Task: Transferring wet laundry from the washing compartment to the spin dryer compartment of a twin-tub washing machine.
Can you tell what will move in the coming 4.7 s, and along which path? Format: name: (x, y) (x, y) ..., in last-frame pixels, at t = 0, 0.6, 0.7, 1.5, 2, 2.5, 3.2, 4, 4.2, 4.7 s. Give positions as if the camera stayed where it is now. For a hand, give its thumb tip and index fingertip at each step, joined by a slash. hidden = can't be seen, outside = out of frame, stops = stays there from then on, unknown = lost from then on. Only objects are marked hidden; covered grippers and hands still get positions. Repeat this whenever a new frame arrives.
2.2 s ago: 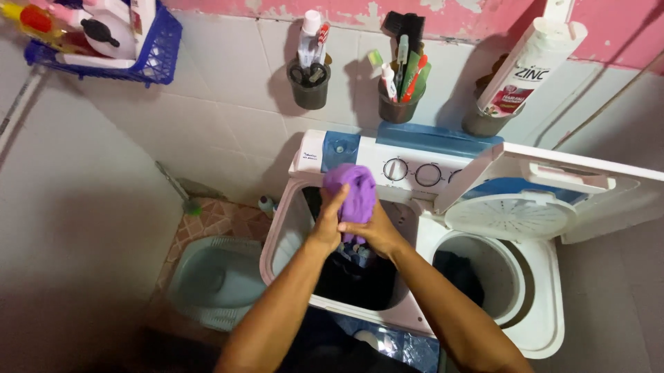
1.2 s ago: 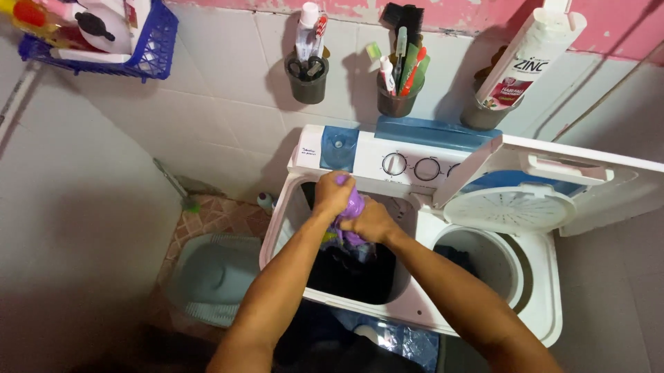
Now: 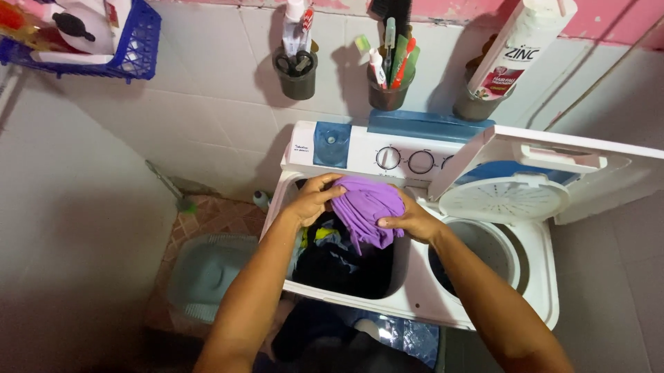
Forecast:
purple garment: (368, 210) (417, 221) (429, 227) (457, 266) stops
black garment: (344, 273) (344, 273) (344, 273) (344, 273) (344, 273) (344, 273) (344, 273) (344, 269) (340, 248) (336, 243)
left hand: (346, 188)/(349, 177) (397, 203)/(402, 189) (408, 206)/(412, 196) (447, 236)/(452, 236) (444, 246)/(465, 234) (352, 227)/(358, 202) (313, 251)/(303, 251) (313, 252)/(311, 245) (330, 246)/(324, 241) (329, 216)/(315, 223)
right hand: (374, 229)/(375, 187) (422, 241)/(426, 200) (438, 249)/(441, 207) (478, 265)/(487, 247) (483, 255)/(496, 233) (409, 238)/(416, 211) (345, 247)/(354, 243) (350, 210)/(350, 217) (347, 201)/(344, 204) (356, 220)/(363, 210)

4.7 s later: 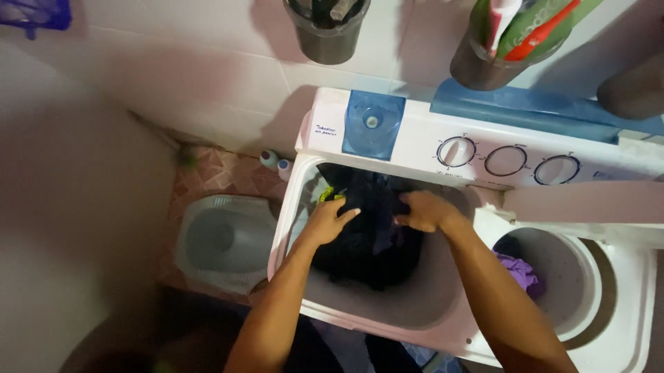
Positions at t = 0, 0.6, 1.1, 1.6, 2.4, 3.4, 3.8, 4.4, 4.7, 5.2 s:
black garment: (363, 236) (363, 237) (371, 200) (364, 223) (372, 250) (375, 232) (423, 216) (397, 249) (398, 243) (390, 227)
left hand: (357, 209)/(339, 219) (374, 223)/(354, 213) (350, 215)/(330, 219) (388, 189)/(373, 210) (441, 190)/(411, 214) (397, 190)/(395, 207) (591, 194)/(523, 254) (421, 221)/(419, 229) (363, 250)/(363, 216) (394, 218)/(395, 218)
right hand: (393, 219)/(400, 201) (384, 203)/(375, 193) (446, 178)/(441, 169) (373, 279)/(394, 240) (374, 249)/(386, 204) (390, 251)/(398, 195) (468, 198)/(470, 187) (416, 242)/(409, 223) (431, 232)/(444, 230) (396, 264)/(396, 201)

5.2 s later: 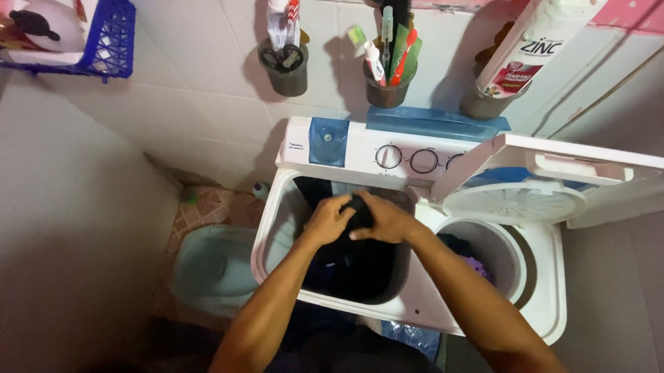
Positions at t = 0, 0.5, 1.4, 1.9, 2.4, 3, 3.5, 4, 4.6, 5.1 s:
black garment: (357, 228) (349, 181) (359, 222) (347, 203) (362, 214) (357, 212) (337, 209) (368, 219) (343, 237) (352, 226)
left hand: (353, 210)/(354, 210) (349, 176)/(343, 163) (321, 213)/(324, 207) (322, 159)/(321, 156) (308, 199)/(306, 187) (335, 212)/(328, 203) (309, 178)/(309, 174) (346, 214)/(345, 228) (338, 170)/(333, 195) (324, 239)/(314, 219)
right hand: (352, 240)/(352, 194) (357, 156)/(357, 162) (383, 200)/(374, 187) (388, 215)/(384, 191) (375, 184)/(376, 182) (380, 204)/(375, 175) (367, 167)/(371, 172) (358, 156)/(362, 163) (345, 225)/(354, 195) (367, 165)/(368, 173)

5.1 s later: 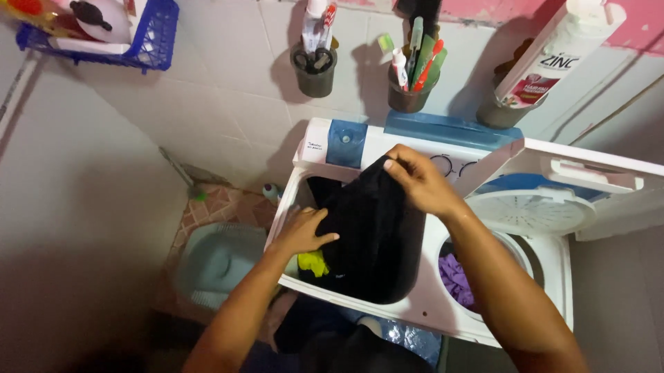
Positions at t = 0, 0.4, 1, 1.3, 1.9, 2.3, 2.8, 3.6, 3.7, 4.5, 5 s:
black garment: (365, 223) (358, 217) (348, 201) (357, 213) (350, 216) (341, 177) (388, 142) (366, 184) (368, 176) (341, 209) (347, 181)
left hand: (335, 236)/(326, 216) (296, 206)/(289, 197) (288, 162)/(289, 134) (280, 191)/(268, 195) (353, 157)/(347, 147) (357, 234)/(305, 169) (318, 191)/(315, 165) (372, 161)/(359, 122) (371, 159)/(363, 120) (326, 245)/(310, 172) (345, 172)/(329, 148)
right hand: (386, 162)/(386, 170) (409, 183)/(420, 176) (428, 155)/(430, 139) (433, 152)/(421, 136) (348, 189)/(368, 167) (341, 140)/(350, 130) (429, 105)/(442, 95) (341, 239)/(356, 187) (339, 226)/(352, 184) (365, 212)/(354, 174) (357, 199)/(375, 153)

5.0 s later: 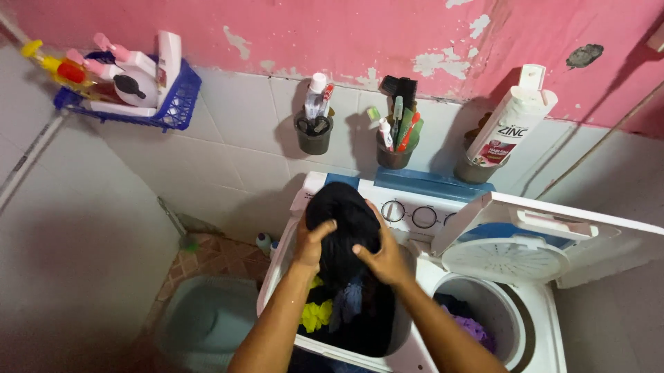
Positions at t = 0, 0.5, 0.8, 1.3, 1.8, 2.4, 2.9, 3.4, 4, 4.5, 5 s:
black garment: (342, 228) (353, 229) (348, 250) (348, 255) (341, 250) (341, 238) (341, 228) (345, 223) (348, 243) (364, 250) (392, 261)
left hand: (340, 220)/(326, 198) (355, 230)/(338, 202) (306, 218)/(326, 181) (349, 217)/(343, 223) (335, 209)/(330, 213) (327, 208)/(326, 215) (323, 205)/(315, 199) (326, 199)/(332, 205) (350, 207)/(346, 206) (360, 259)/(353, 205) (363, 274)/(387, 225)
right hand: (352, 245)/(368, 203) (339, 265)/(360, 221) (376, 263)/(343, 276) (335, 274)/(338, 258) (343, 263)/(350, 224) (341, 270)/(356, 225) (342, 262)/(345, 229) (339, 253)/(341, 234) (339, 266)/(344, 245) (378, 271)/(372, 247) (428, 269)/(416, 253)

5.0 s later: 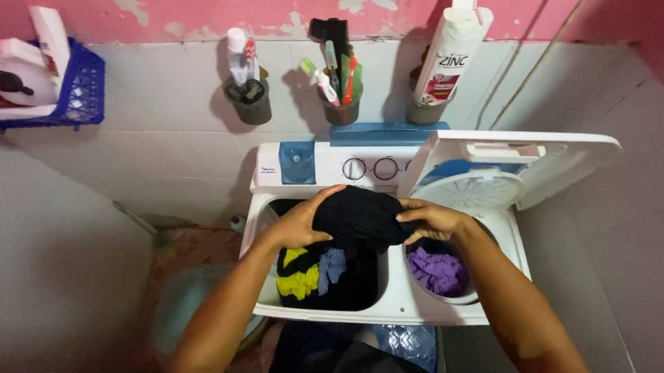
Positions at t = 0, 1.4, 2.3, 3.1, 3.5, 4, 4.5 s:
black garment: (361, 218) (426, 256) stops
yellow and black garment: (297, 279) (297, 279) (297, 279) (297, 279) (270, 228) (284, 254) (266, 210)
left hand: (330, 238)/(345, 184) (373, 265)/(382, 234) (296, 249)/(297, 224) (290, 244)/(292, 232) (288, 246)/(291, 235) (287, 241)/(291, 236) (305, 246)/(303, 234)
right hand: (393, 219)/(381, 206) (421, 268)/(427, 231) (336, 256)/(325, 229) (314, 285)/(316, 276) (351, 241)/(363, 227) (311, 305)/(312, 296) (304, 245)/(310, 249)

